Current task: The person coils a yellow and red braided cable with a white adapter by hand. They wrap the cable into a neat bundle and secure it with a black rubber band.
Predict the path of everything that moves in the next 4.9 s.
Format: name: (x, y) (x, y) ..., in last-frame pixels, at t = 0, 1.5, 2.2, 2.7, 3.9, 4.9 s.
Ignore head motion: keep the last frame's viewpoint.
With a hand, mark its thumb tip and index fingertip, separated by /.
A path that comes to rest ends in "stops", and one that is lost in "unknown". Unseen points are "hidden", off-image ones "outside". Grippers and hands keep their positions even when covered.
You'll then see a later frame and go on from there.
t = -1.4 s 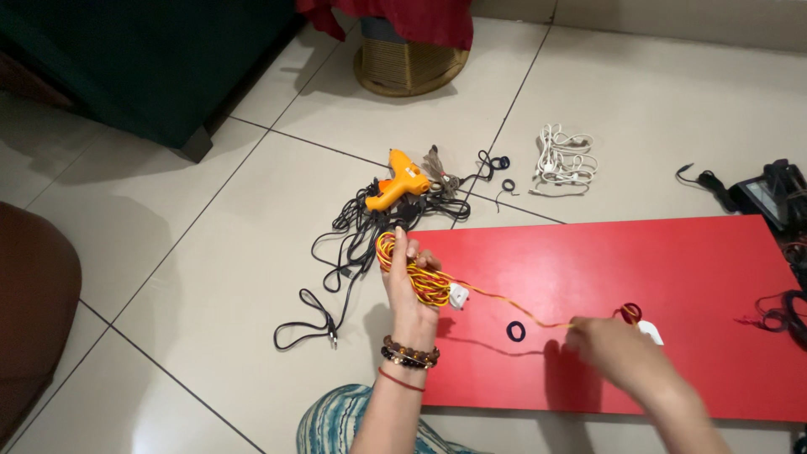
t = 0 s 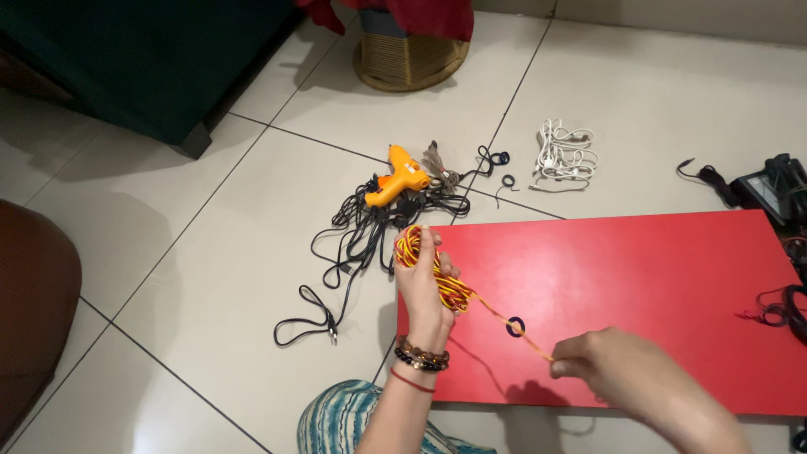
yellow and red braided cable with white adapter: (431, 270) (530, 309) (483, 290) (477, 291) (455, 306) (517, 310)
dark red elastic band: hidden (555, 346) hidden hidden (572, 284) (575, 283)
left hand: (424, 230)/(427, 237) (564, 309)/(562, 274) (456, 241)/(488, 253) (440, 238)/(475, 252) (489, 279)/(485, 251) (550, 295)/(543, 295)
right hand: (558, 370)/(566, 372) (576, 288)/(586, 292) (527, 328)/(524, 317) (497, 349)/(507, 318) (582, 291)/(580, 276) (577, 291)/(579, 282)

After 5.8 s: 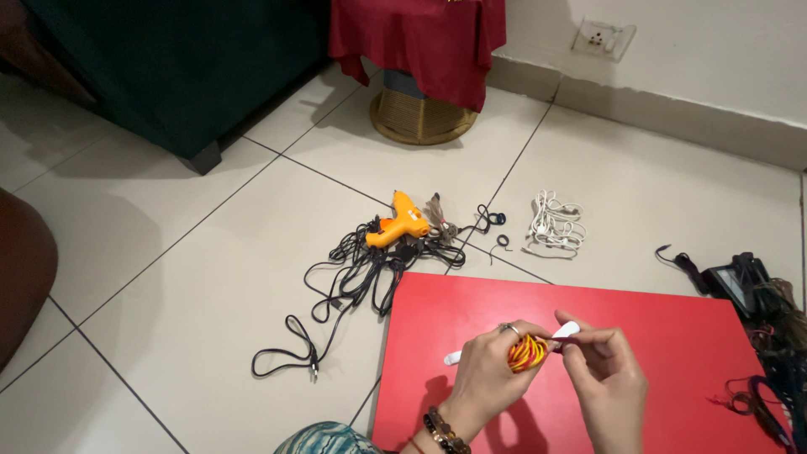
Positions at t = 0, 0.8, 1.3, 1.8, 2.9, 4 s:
yellow and red braided cable with white adapter: (525, 356) (529, 354) (523, 359) (525, 354) (521, 358) (490, 353)
dark red elastic band: (564, 339) (559, 343) (560, 346) (560, 339) hidden (561, 374)
left hand: (543, 353)/(543, 335) (540, 356)/(539, 336) (549, 353)/(541, 347) (541, 358)/(539, 344) (548, 362)/(542, 354) (521, 323)/(527, 331)
right hand: (570, 346)/(575, 341) (561, 346)/(562, 342) (564, 346)/(570, 331) (567, 344)/(571, 326) (589, 340)/(576, 326) (574, 360)/(580, 349)

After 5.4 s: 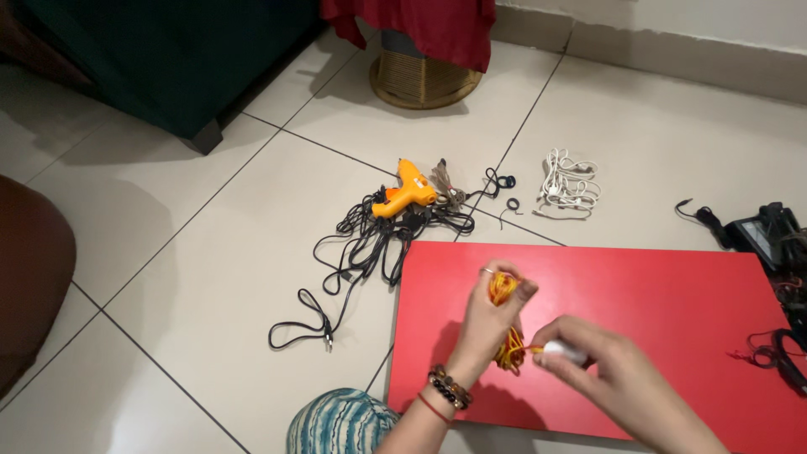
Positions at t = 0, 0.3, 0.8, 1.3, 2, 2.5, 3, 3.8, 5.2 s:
yellow and red braided cable with white adapter: (507, 323) (537, 348) (514, 328) (524, 329) (521, 349) (482, 315) (475, 298) (490, 309) (512, 291)
left hand: (533, 283)/(519, 279) (529, 288)/(563, 309) (499, 263)/(530, 284) (563, 332)/(556, 294) (566, 356)/(560, 334) (498, 263)/(510, 266) (476, 253)/(481, 245) (460, 252)/(479, 272) (505, 275)/(525, 284)
right hand: (538, 359)/(537, 344) (557, 329)/(569, 322) (524, 364)/(523, 369) (549, 329)/(536, 336) (549, 325)/(569, 306) (531, 329)/(515, 309) (508, 363)/(509, 358) (503, 334)/(507, 322) (518, 324)/(530, 296)

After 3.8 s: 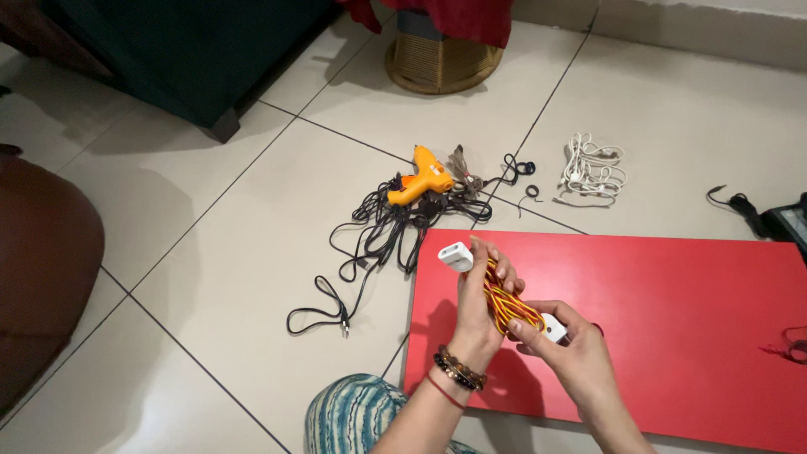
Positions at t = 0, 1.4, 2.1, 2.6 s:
yellow and red braided cable with white adapter: (503, 299) (527, 281) (477, 256) (447, 245)
left hand: (472, 241)/(493, 261) (520, 264)/(541, 273) (472, 238)/(482, 239) (446, 230)/(450, 226)
right hand: (517, 325)/(521, 313) (532, 315)/(546, 286) (551, 304)/(556, 277) (620, 292)/(612, 276)

